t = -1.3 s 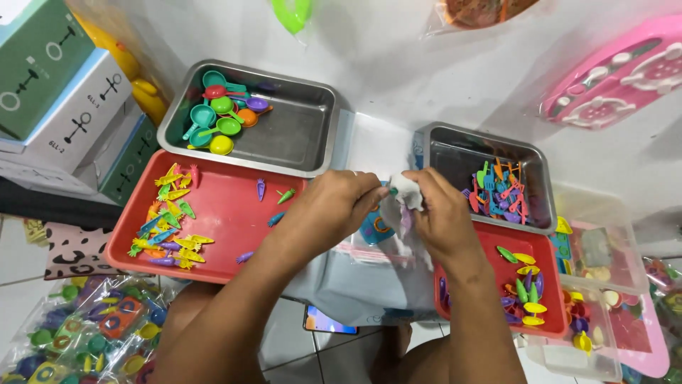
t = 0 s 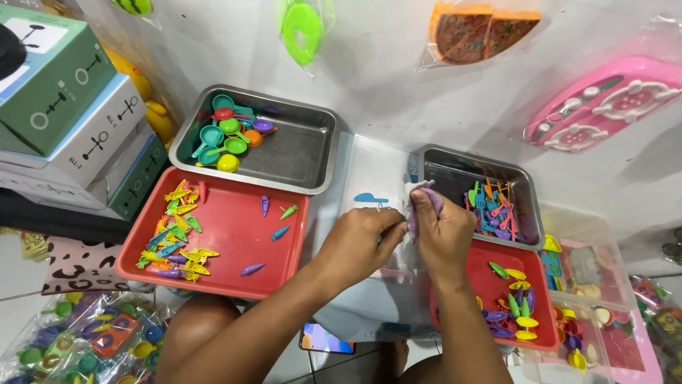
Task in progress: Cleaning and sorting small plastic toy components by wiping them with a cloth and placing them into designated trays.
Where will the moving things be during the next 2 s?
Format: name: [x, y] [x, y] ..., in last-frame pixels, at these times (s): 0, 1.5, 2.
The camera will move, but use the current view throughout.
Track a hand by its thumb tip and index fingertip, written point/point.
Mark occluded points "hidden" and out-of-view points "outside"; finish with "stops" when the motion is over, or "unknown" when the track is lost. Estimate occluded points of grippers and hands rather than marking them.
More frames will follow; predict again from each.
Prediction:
white wiping cloth: [417, 211] [471, 198] [466, 202]
left hand: [399, 225]/[398, 232] [215, 191]/[232, 181] [179, 190]/[167, 182]
right hand: [408, 189]/[412, 226] [513, 186]/[500, 169] [498, 186]/[491, 171]

